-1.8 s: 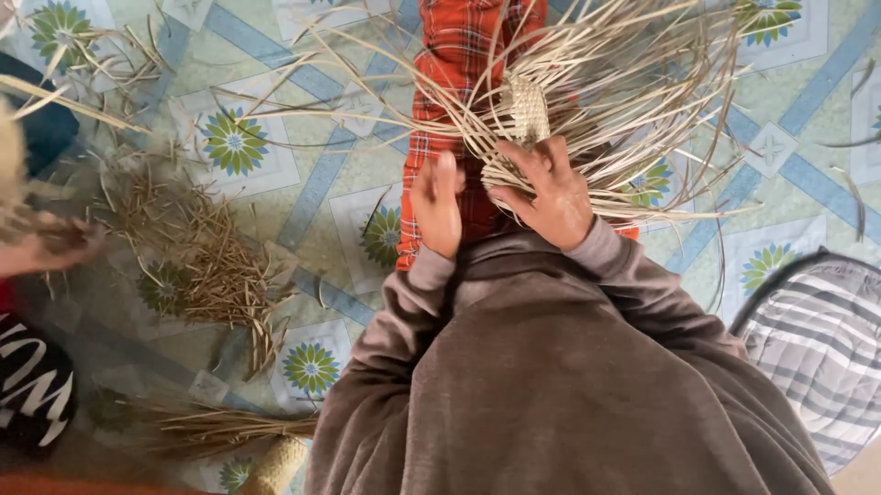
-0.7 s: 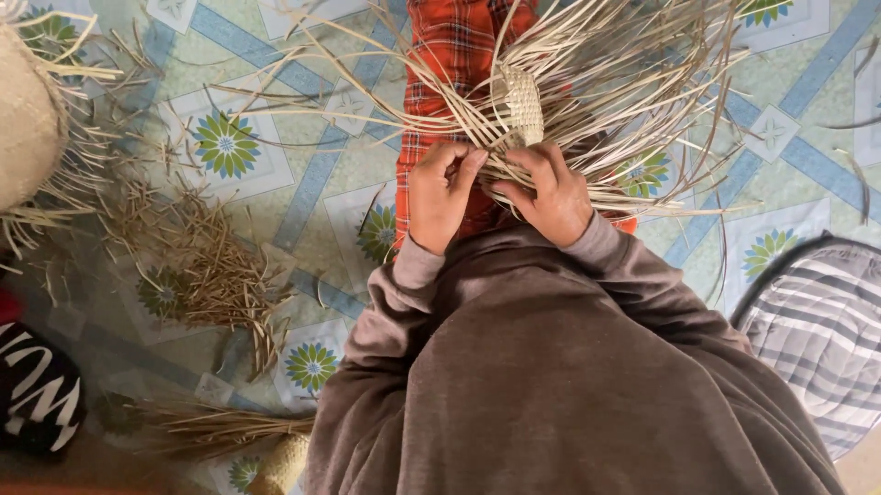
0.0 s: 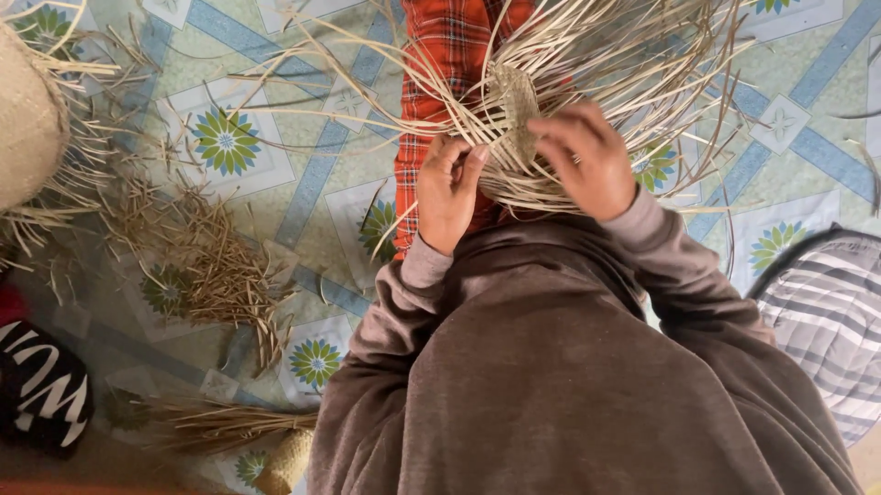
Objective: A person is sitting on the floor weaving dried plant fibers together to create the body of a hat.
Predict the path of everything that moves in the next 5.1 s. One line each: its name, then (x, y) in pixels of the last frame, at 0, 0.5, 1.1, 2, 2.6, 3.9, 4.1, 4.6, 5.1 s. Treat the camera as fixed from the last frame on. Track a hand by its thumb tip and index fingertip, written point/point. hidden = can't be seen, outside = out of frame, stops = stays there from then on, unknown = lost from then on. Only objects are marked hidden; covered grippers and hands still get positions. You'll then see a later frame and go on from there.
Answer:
left hand: (483, 147)/(481, 158) (499, 166)/(499, 173) (482, 166)/(487, 174) (496, 162)/(493, 169) (492, 160)/(500, 165) (505, 165)/(504, 161) (508, 170)/(503, 167) (511, 181)/(515, 174) (504, 180)/(501, 170)
right hand: (540, 140)/(529, 119) (537, 152)/(508, 151) (683, 126)/(710, 140) (497, 145)/(500, 141) (528, 190)/(507, 170) (527, 177)/(526, 172) (525, 187)/(522, 172) (516, 169)/(511, 157) (513, 172)/(509, 167)

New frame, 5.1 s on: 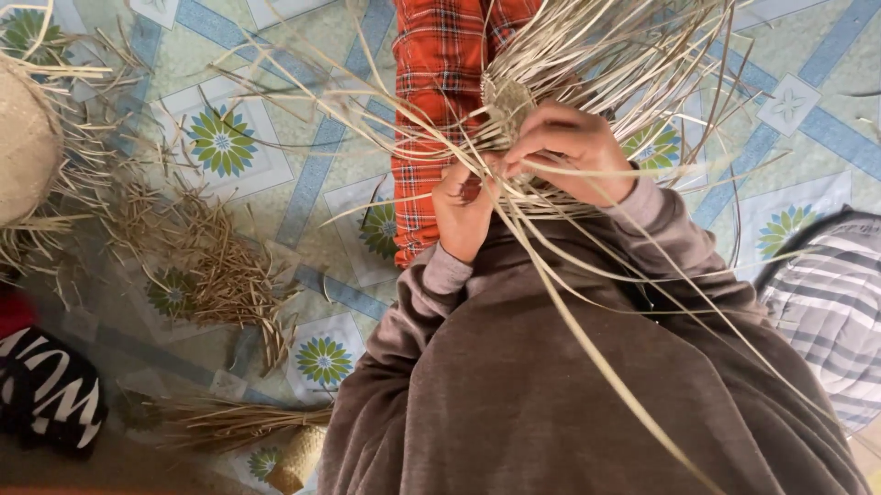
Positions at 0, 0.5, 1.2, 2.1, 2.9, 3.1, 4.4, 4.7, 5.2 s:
partly woven straw hat with long loose fibers: (508, 113) (518, 121) (520, 129) (519, 134) (524, 136) (522, 134) (512, 131) (515, 137) (516, 137)
left hand: (501, 174)/(497, 164) (504, 170)/(501, 162) (507, 172)/(498, 186) (509, 180)/(501, 182) (513, 186)/(496, 174) (511, 186)/(493, 177) (502, 180)/(503, 183) (503, 177)/(504, 185) (507, 179)/(511, 186)
right hand: (509, 167)/(505, 161) (524, 173)/(518, 160) (519, 187)/(516, 179) (517, 192)/(519, 189) (517, 205)/(518, 198) (517, 202)/(516, 196) (536, 186)/(533, 190) (538, 187)/(528, 189) (532, 186)/(530, 177)

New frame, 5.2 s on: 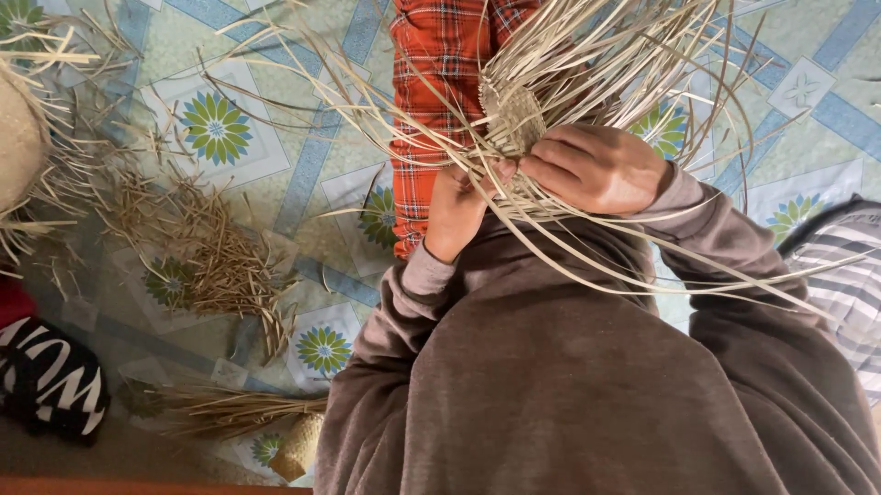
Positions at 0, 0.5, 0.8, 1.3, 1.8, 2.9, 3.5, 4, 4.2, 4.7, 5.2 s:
partly woven straw hat with long loose fibers: (515, 124) (510, 116) (511, 112) (510, 120) (512, 124) (506, 112) (502, 110) (502, 109) (503, 98) (510, 94) (536, 78)
left hand: (506, 168)/(510, 175) (507, 166)/(510, 171) (499, 164)/(499, 171) (511, 176)/(501, 173) (503, 174)/(507, 170) (491, 160)/(487, 164) (485, 134)/(480, 141) (232, 82)/(250, 80) (202, 98)/(214, 65) (509, 143)/(488, 135) (533, 152)/(527, 128)
right hand: (532, 174)/(529, 165) (519, 160)/(525, 159) (532, 158)/(532, 165) (533, 174)/(521, 172) (530, 181)/(526, 179) (512, 187)/(517, 184) (517, 194)/(510, 188) (636, 167)/(627, 161) (730, 182)/(711, 150) (798, 185)/(771, 149) (784, 192)/(739, 182)

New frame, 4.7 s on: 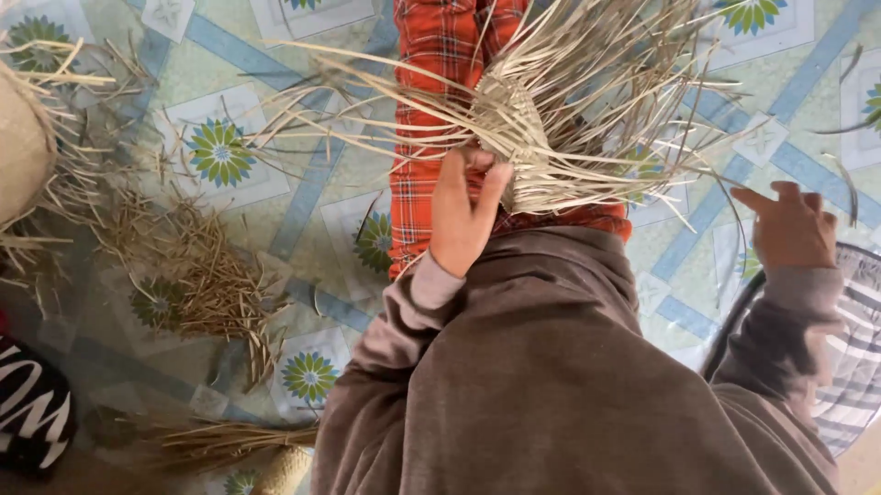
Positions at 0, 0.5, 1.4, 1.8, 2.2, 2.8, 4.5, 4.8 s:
partly woven straw hat with long loose fibers: (509, 127) (533, 114) (515, 107) (521, 109) (519, 108) (518, 108) (511, 120) (513, 120)
left hand: (508, 170)/(489, 163) (529, 179)/(524, 157) (501, 166)/(502, 168) (493, 168)/(500, 162) (503, 179)/(499, 172) (506, 179)/(501, 167) (498, 159)/(498, 165) (500, 165)/(492, 164)
right hand: (765, 224)/(739, 191) (753, 229)/(713, 219) (507, 156)/(511, 156) (516, 174)/(511, 170) (507, 151)/(502, 155) (505, 163)/(513, 150) (709, 276)/(697, 276) (680, 207)/(682, 184)

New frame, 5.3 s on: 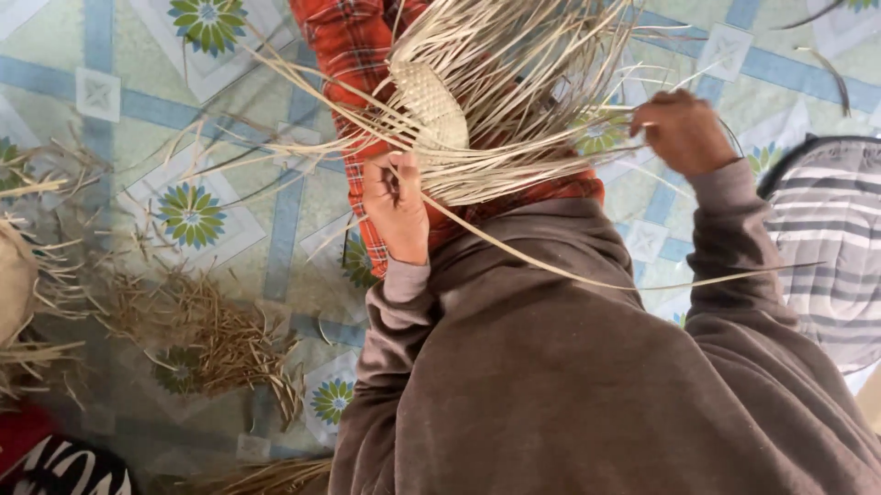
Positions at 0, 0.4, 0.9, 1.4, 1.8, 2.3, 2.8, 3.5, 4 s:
partly woven straw hat with long loose fibers: (429, 115) (440, 120) (454, 141) (436, 125) (434, 122) (429, 115) (430, 113) (439, 124) (431, 114)
left hand: (408, 164)/(403, 161) (429, 167)/(421, 167) (288, 110)/(297, 112) (396, 166)/(412, 182) (448, 160)/(440, 166) (444, 171)/(436, 162) (446, 169)/(434, 159) (447, 163)/(431, 149) (443, 138)/(442, 183)
right hand: (658, 123)/(637, 131) (587, 120)/(588, 110) (468, 218)/(451, 181) (474, 201)/(464, 164) (460, 190)/(458, 171) (455, 148)/(433, 146) (449, 149)/(422, 145) (523, 157)/(517, 158) (444, 209)/(443, 131)

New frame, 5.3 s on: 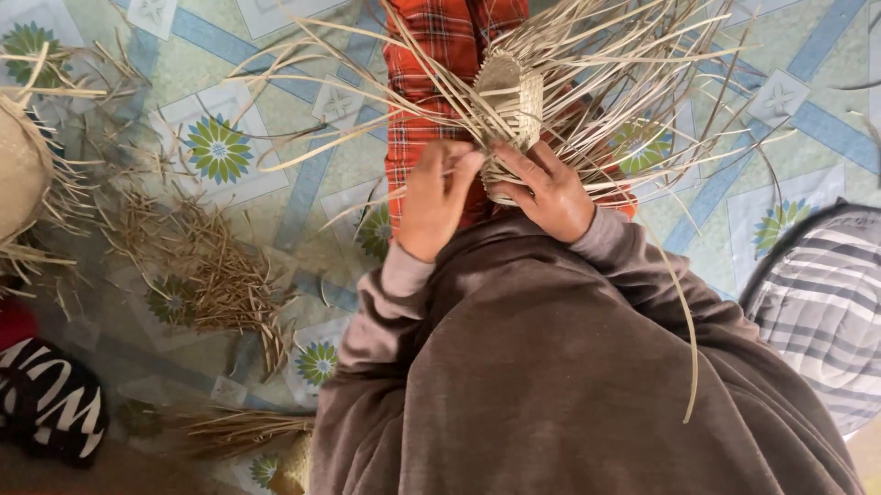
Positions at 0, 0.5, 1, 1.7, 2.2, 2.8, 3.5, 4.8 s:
left hand: (476, 157)/(467, 148) (506, 169)/(507, 170) (488, 171)/(489, 161) (503, 173)/(502, 163) (504, 166)/(509, 159) (506, 164)/(509, 163) (499, 159)/(505, 157) (516, 170)/(510, 163)
right hand: (492, 185)/(493, 136) (537, 153)/(520, 149) (743, 135)/(725, 128) (533, 158)/(530, 138) (525, 171)/(514, 164) (515, 151)/(510, 146) (527, 169)/(514, 160) (522, 145)/(520, 141)

